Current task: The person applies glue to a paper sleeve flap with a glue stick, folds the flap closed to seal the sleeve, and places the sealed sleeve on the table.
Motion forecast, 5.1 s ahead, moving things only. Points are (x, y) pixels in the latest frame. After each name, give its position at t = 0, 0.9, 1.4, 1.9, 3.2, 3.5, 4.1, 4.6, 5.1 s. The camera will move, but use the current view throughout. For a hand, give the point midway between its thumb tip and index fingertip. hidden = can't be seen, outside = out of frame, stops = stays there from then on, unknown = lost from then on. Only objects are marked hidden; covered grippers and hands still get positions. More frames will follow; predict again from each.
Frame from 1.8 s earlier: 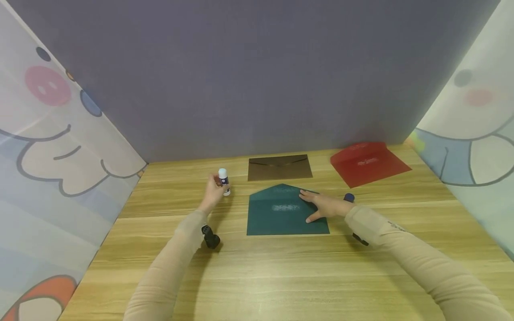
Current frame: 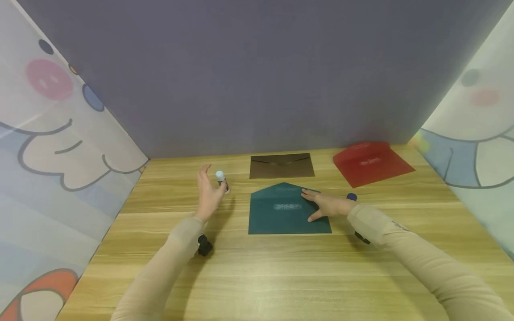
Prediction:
left hand: (215, 173) (259, 199) (261, 201) (262, 208) (265, 219) stops
right hand: (306, 211) (310, 198) (309, 199) (309, 209) (292, 214) (278, 220) (290, 223) (301, 220) (284, 222)

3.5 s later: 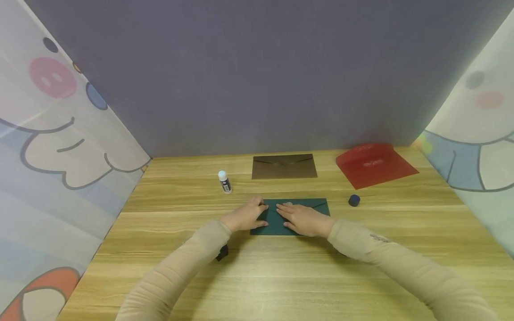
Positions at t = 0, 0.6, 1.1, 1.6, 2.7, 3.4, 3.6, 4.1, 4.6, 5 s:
dark teal envelope: (291, 217) (290, 217) (291, 217) (291, 217) (291, 217) (291, 217) (291, 217) (290, 219) (290, 203) (288, 186)
left hand: (268, 219) (267, 220) (267, 220) (267, 219) (260, 214) (248, 216) (248, 219) (248, 226) (249, 209) (251, 193)
right hand: (281, 221) (293, 224) (304, 221) (287, 223) (300, 210) (337, 212) (337, 215) (339, 213) (335, 207) (330, 189)

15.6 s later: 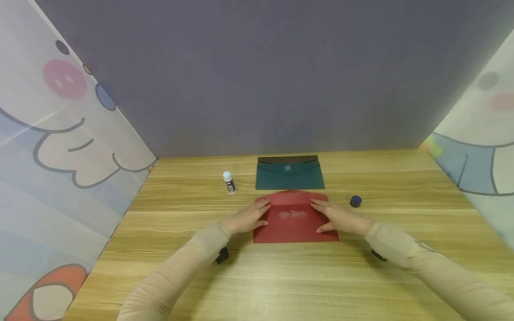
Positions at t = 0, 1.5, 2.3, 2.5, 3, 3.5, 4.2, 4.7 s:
glue stick: (230, 183) (230, 183) (229, 182) (232, 181) (250, 186) (275, 198) (295, 201) (299, 202)
left hand: (269, 218) (228, 191) (229, 185) (231, 184) (249, 190) (275, 201) (297, 200) (303, 200)

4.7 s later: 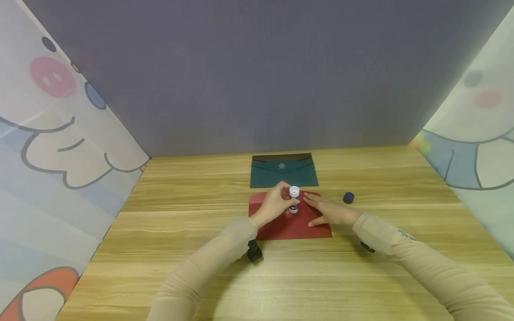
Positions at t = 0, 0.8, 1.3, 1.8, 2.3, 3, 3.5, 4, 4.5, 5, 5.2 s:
glue stick: (294, 200) (292, 202) (279, 203) (275, 203) (287, 202) (299, 201) (288, 203) (275, 205) (268, 210) (263, 200) (254, 190)
left hand: (298, 198) (298, 203) (283, 203) (278, 203) (292, 202) (305, 203) (294, 204) (278, 207) (262, 213) (261, 203) (254, 195)

